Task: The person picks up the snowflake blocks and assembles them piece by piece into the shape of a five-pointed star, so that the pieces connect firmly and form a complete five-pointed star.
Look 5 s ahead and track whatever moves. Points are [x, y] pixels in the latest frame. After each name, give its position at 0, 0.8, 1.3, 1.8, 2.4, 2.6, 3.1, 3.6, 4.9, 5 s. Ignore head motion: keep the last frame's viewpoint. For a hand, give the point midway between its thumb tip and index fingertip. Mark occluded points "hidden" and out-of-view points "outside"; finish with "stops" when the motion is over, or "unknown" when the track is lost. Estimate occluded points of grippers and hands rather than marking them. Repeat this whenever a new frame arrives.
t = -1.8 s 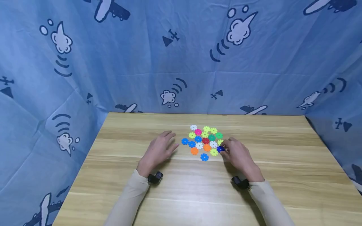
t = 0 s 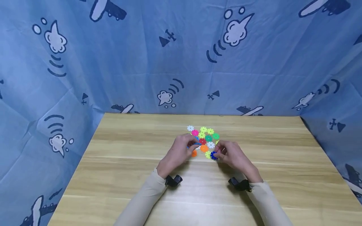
dark blue snowflake block: [214, 156] [207, 138] [204, 137] [204, 138] [203, 136] [202, 133] [198, 130] [197, 129] [200, 133] [200, 134]
blue snowflake block: [197, 144] [198, 138] [197, 138] [198, 138] [198, 136] [195, 132] [191, 130] [191, 129] [194, 133] [196, 134]
yellow-green snowflake block: [208, 154] [208, 154] [208, 154] [208, 154] [208, 154] [208, 154] [209, 153] [212, 153] [207, 135] [206, 134]
left hand: [206, 146] [206, 140] [204, 138] [204, 139] [205, 137] [203, 133] [200, 130] [198, 129] [201, 135] [202, 136]
right hand: [221, 153] [213, 140] [210, 139] [210, 140] [211, 138] [214, 135] [214, 153] [217, 155] [215, 136] [214, 136]

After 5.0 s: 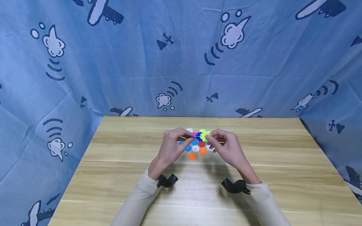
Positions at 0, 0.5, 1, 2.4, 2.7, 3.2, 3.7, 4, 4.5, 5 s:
dark blue snowflake block: [199, 136] [199, 138] [198, 140] [198, 140] [174, 137] [166, 150] stops
blue snowflake block: [194, 137] hidden hidden [193, 136] [171, 133] [162, 148] stops
yellow-green snowflake block: [205, 136] [203, 138] [202, 140] [199, 136] [176, 133] [167, 145] stops
left hand: [201, 138] [203, 140] [202, 141] [198, 137] [178, 132] [169, 144] [175, 138] [196, 151] [202, 157] [201, 156]
right hand: [212, 139] [211, 141] [210, 143] [210, 139] [215, 137] [219, 136] [225, 141] [223, 146] stops

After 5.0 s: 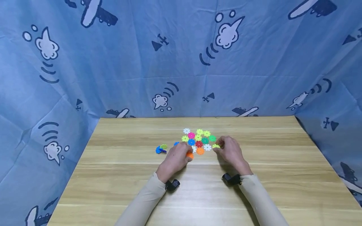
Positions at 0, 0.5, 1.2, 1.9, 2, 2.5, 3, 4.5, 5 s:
orange snowflake block: [190, 156] [190, 156] [192, 146] [194, 144] [194, 144] [194, 144] [195, 146] [192, 138] [192, 139]
yellow-green snowflake block: [216, 146] [218, 147] [209, 141] [203, 145] [203, 145] [202, 146] [203, 147] [199, 137] [200, 139]
left hand: [198, 156] [198, 158] [200, 148] [202, 146] [202, 145] [202, 146] [202, 146] [201, 141] [201, 141]
right hand: [221, 147] [223, 147] [216, 144] [209, 148] [210, 148] [208, 149] [210, 149] [210, 144] [206, 152]

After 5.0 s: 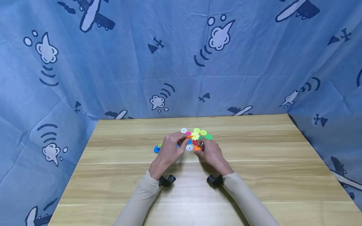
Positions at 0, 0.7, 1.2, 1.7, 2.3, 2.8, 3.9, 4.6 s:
orange snowflake block: [197, 149] [202, 145] [203, 133] [195, 138] [196, 141] [195, 142] [195, 144] [191, 142]
right hand: [202, 150] [209, 148] [210, 134] [204, 139] [203, 141] [202, 142] stops

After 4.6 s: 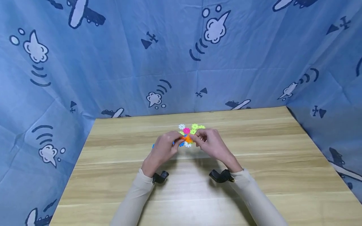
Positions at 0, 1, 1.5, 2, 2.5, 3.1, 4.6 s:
orange snowflake block: [184, 138] [155, 136] [156, 139] stops
orange snowflake block: [189, 139] [160, 136] stops
blue snowflake block: [182, 144] [182, 144] [182, 144] [182, 144] [180, 143] [181, 143] [185, 137]
white snowflake block: [202, 142] [202, 142] [202, 142] [202, 140] [202, 141] [205, 140] [191, 138]
left hand: [190, 140] [164, 136] [163, 133] [185, 141] [187, 143] [186, 145] [191, 140]
right hand: [198, 140] [209, 135] [211, 133] [208, 141] [209, 142] [212, 142] [199, 139]

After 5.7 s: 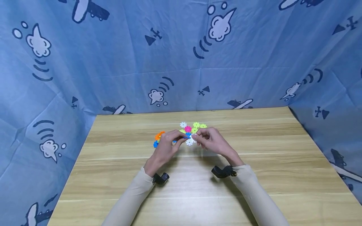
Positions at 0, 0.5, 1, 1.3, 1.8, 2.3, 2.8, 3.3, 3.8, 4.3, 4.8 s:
blue snowflake block: [186, 137] [186, 138] [185, 138] [185, 137] [183, 131] [182, 131] [182, 131] [184, 134] [184, 135] [184, 137] [173, 135]
white snowflake block: [192, 137] [191, 136] [190, 137] [190, 137] [188, 131] [187, 130] [187, 130] [189, 133] [187, 135] [187, 137] [178, 135]
white snowflake block: [189, 142] [189, 142] [189, 142] [189, 142] [189, 142] [190, 143] [198, 130] [192, 133] [190, 133] [189, 135] [181, 133]
left hand: [193, 139] [192, 138] [191, 140] [192, 139] [189, 131] [188, 131] [187, 132] [191, 135] [190, 136] [190, 137] [180, 136]

